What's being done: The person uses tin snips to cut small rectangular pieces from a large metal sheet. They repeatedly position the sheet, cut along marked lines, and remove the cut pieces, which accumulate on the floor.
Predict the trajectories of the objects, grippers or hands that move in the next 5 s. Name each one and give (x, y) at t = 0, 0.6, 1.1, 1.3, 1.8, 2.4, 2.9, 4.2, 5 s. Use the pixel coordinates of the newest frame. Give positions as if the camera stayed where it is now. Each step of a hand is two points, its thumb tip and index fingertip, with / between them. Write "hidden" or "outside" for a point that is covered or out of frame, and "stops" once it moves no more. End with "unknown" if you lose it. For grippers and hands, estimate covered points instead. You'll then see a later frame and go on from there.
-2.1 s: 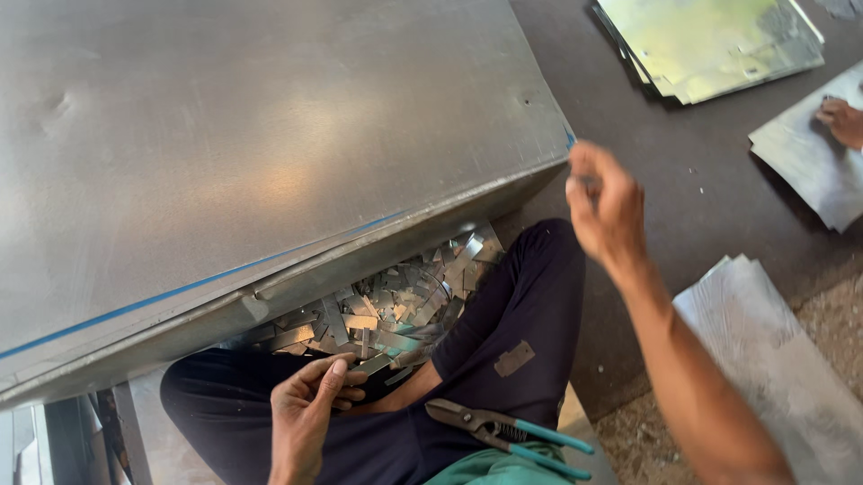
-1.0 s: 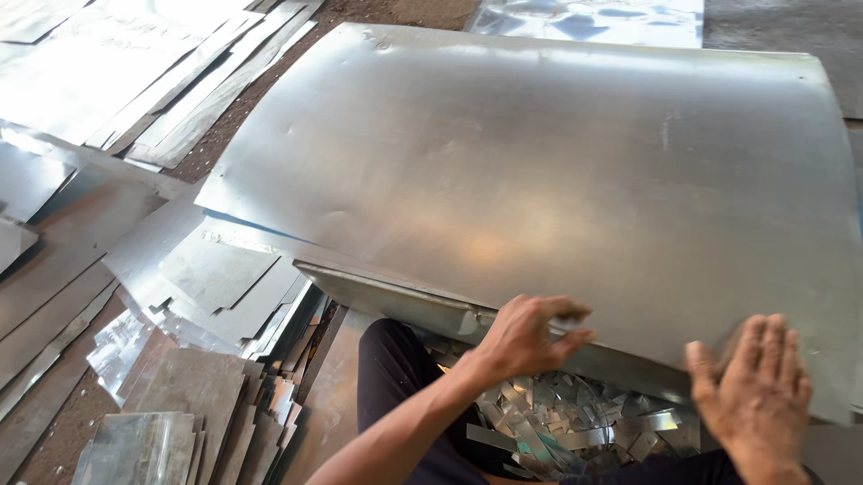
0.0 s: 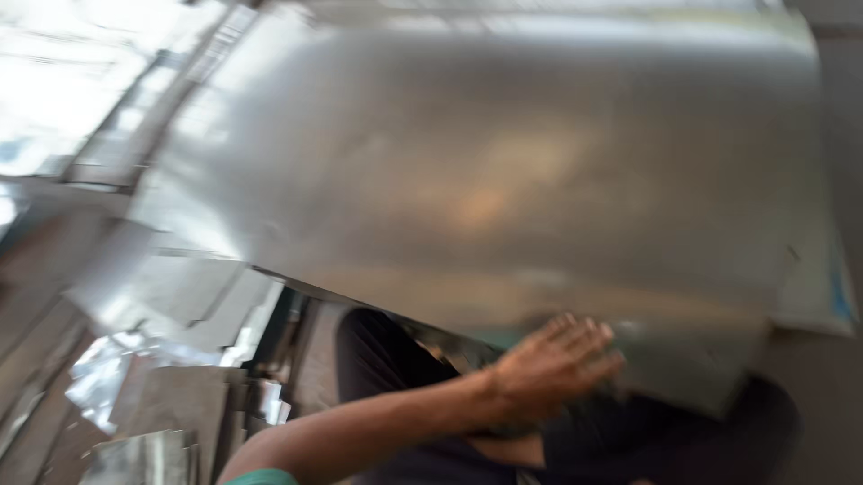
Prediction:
large metal sheet: (485, 189) (515, 291) (527, 310) (527, 310) (542, 322) (542, 328) (532, 320) (470, 344) (537, 320)
teal-handled tin snips: outside outside outside outside outside outside outside (589, 431) (613, 457)
small dark notched metal gauge: hidden (704, 447) (739, 463) (754, 470) (700, 435) (683, 422) (645, 461) stops
left hand: (563, 376)/(614, 353) (581, 383)/(643, 373) (579, 389)/(657, 368) (575, 386)/(655, 368) (604, 381)/(659, 372) (625, 390)/(680, 374) (599, 436)/(628, 406) (467, 410)/(486, 407) (596, 361)/(603, 367)
right hand: outside (700, 462)/(714, 455) (682, 400)/(693, 392) (759, 460)/(756, 445) (690, 439)/(703, 433) (644, 404)/(654, 411) outside (612, 484)/(598, 464) outside/(576, 468)

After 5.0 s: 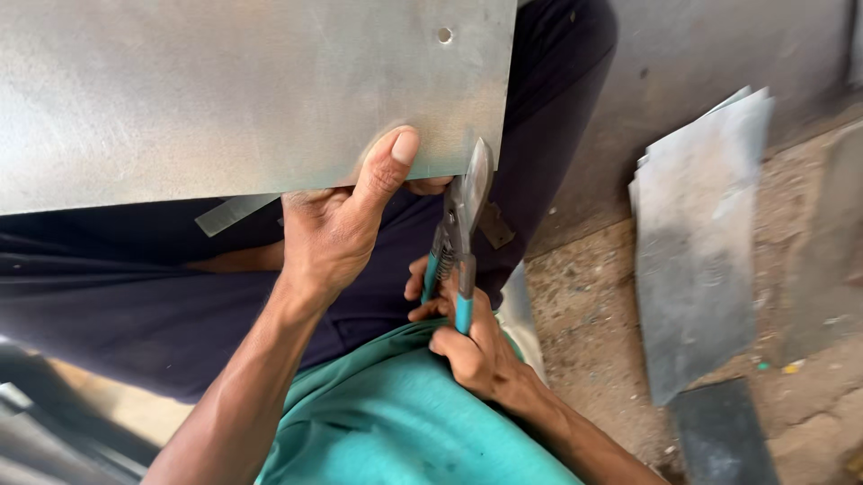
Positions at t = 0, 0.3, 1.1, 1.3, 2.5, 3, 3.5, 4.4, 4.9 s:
large metal sheet: (256, 94) (295, 89) (272, 96) (264, 92) (310, 5) (265, 18) (212, 95) (141, 112) (144, 113)
teal-handled tin snips: (460, 236) (476, 225) (472, 193) (474, 199) (476, 175) (467, 179) (544, 293) (515, 182) (510, 186)
left hand: (410, 147)/(424, 143) (440, 147)/(445, 134) (430, 167)/(435, 155) (429, 172)/(436, 161) (527, 73)/(510, 69) (517, 68)/(502, 82) (300, 158)/(305, 150) (316, 209)/(274, 139) (313, 223)/(303, 169)
right hand: (447, 342)/(420, 271) (463, 327)/(438, 263) (444, 268)/(432, 261) (443, 260)/(427, 236) (422, 279)/(406, 234) (406, 269)/(407, 285) (564, 353)/(531, 302) (583, 257)/(564, 224) (569, 236)/(576, 221)

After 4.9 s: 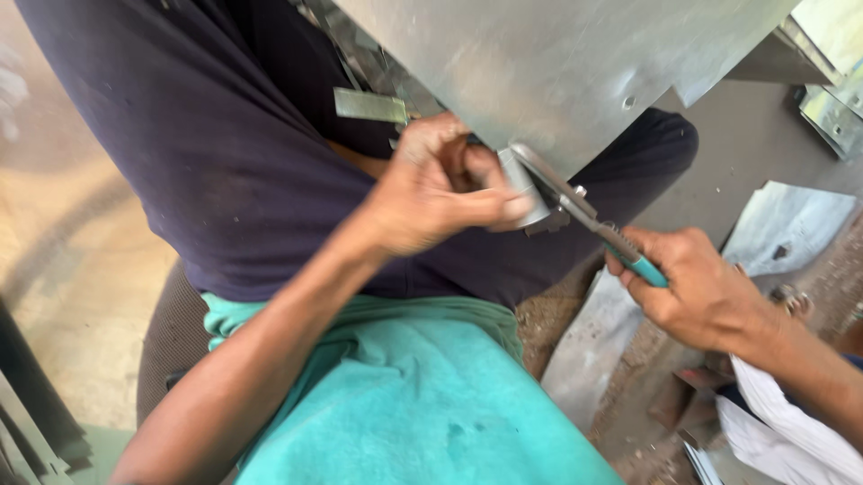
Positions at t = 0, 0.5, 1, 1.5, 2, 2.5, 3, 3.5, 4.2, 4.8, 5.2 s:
large metal sheet: (560, 61) (545, 63) (510, 17) outside outside outside outside outside outside outside outside
teal-handled tin snips: (591, 220) (590, 246) (525, 213) (530, 243) (523, 255) (521, 251) (550, 208) (563, 175) (556, 167) (558, 161) (547, 200)
narrow metal strip: (523, 186) (518, 156) (577, 163) (566, 138) (565, 163) (541, 183) stops
left hand: (517, 193)/(520, 145) (537, 148)/(529, 135) (593, 139)/(585, 141) (572, 137)/(558, 120) (576, 154)/(569, 158) outside (522, 70)/(511, 73) (560, 50)/(556, 78) (620, 109)/(606, 102) (635, 99)/(616, 95) (602, 77)/(586, 74)
right hand: (624, 271)/(623, 263) (573, 318)/(560, 312) (489, 297)/(479, 271) (515, 318)/(504, 311) (500, 315)/(487, 308) (496, 310)/(487, 305) (563, 291)/(533, 262) (591, 247)/(565, 225) (490, 251)/(484, 235) (487, 236)/(486, 234) (538, 257)/(542, 249)

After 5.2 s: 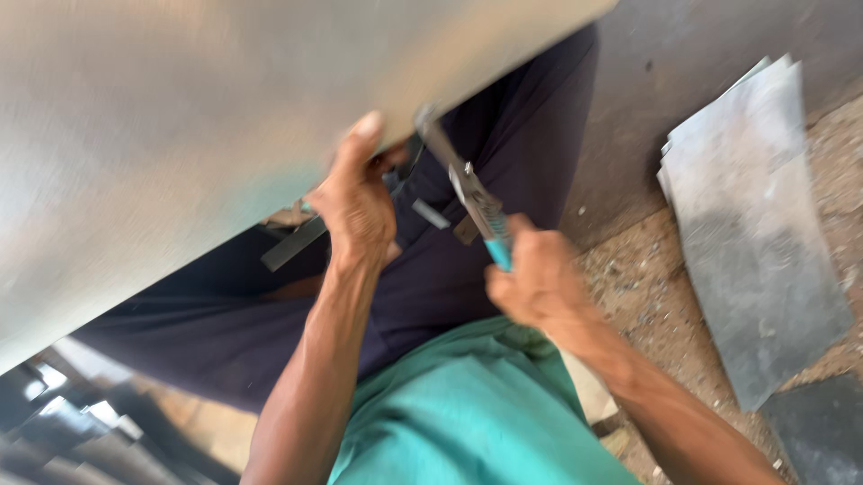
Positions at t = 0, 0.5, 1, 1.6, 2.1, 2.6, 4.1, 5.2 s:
large metal sheet: (209, 121) (150, 113) (124, 136) (82, 204) (53, 234) (67, 258) outside (103, 183)
teal-handled tin snips: (469, 195) (482, 216) (582, 172) (259, 201) (256, 163) (303, 210) hidden (426, 323)
small dark notched metal gauge: (467, 230) (467, 230) (467, 230) (467, 230) (467, 230) (467, 230) (467, 230) (510, 217)
left hand: (379, 102)/(390, 94) (298, 174)/(277, 117) (31, 249)/(53, 222) (88, 242)/(127, 203) (110, 220)/(137, 193) (242, 176)/(240, 156) (11, 433)/(20, 416) (257, 227)/(294, 225)
right hand: (489, 251)/(493, 240) (507, 293)/(485, 274) (554, 225)/(539, 205) (360, 235)/(344, 214) (364, 199)/(364, 190) (334, 311)/(331, 307) (293, 246)/(304, 262) (487, 214)/(500, 188)

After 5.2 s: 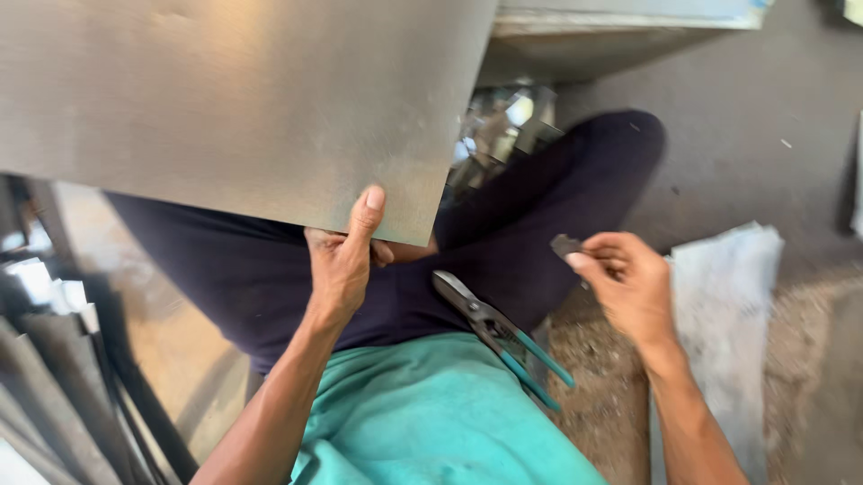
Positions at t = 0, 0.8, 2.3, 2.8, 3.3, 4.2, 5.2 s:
large metal sheet: (243, 101) (263, 126) (245, 126) (337, 89) (382, 96) (170, 171) (153, 143)
teal-handled tin snips: (496, 334) (496, 334) (496, 334) (505, 313) (522, 226) (456, 304) (296, 259)
small dark notched metal gauge: (568, 251) (467, 128) hidden (504, 220) stops
left hand: (376, 189)/(391, 200) (392, 182)/(409, 209) (388, 168)/(387, 157) (396, 155)/(406, 164) (489, 143)/(489, 147) (96, 201)/(88, 216) (178, 259)/(194, 258)
right hand: (564, 240)/(580, 221) (480, 151)/(470, 146) (494, 235)/(483, 222) (538, 351)/(529, 332) (525, 306)/(494, 272) (485, 339)/(468, 330) (355, 295)/(346, 285)

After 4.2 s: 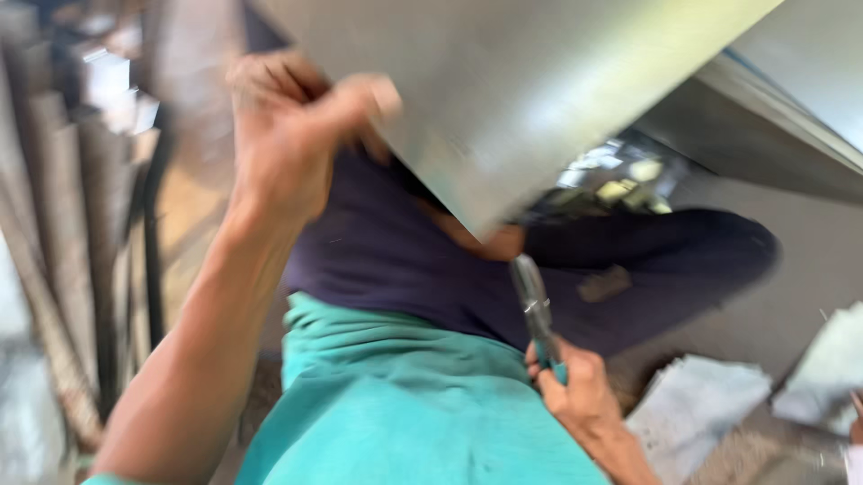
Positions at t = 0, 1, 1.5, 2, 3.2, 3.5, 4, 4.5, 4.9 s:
large metal sheet: (512, 81) (417, 35) (403, 23) outside (367, 4) (377, 11) outside (553, 45) (556, 51)
teal-handled tin snips: (538, 321) (434, 204) (403, 146) (483, 182) (512, 143) (524, 130) (547, 198) (559, 216) (544, 220)
left hand: (432, 69)/(405, 77) (349, 148)/(358, 155) (362, 152)/(368, 166) (316, 96)/(299, 76) (340, 132)/(335, 109) (341, 136)/(332, 120) (439, 52)/(434, 62) (605, 133)/(596, 131) (599, 141)/(595, 146)
right hand: (545, 366)/(530, 349) (465, 265)/(456, 251) (435, 221)/(430, 211) (502, 251)/(500, 246) (586, 191)/(553, 169) (603, 167)/(585, 163) (548, 272)/(512, 256) (518, 275)/(517, 211) (509, 263)/(501, 238)

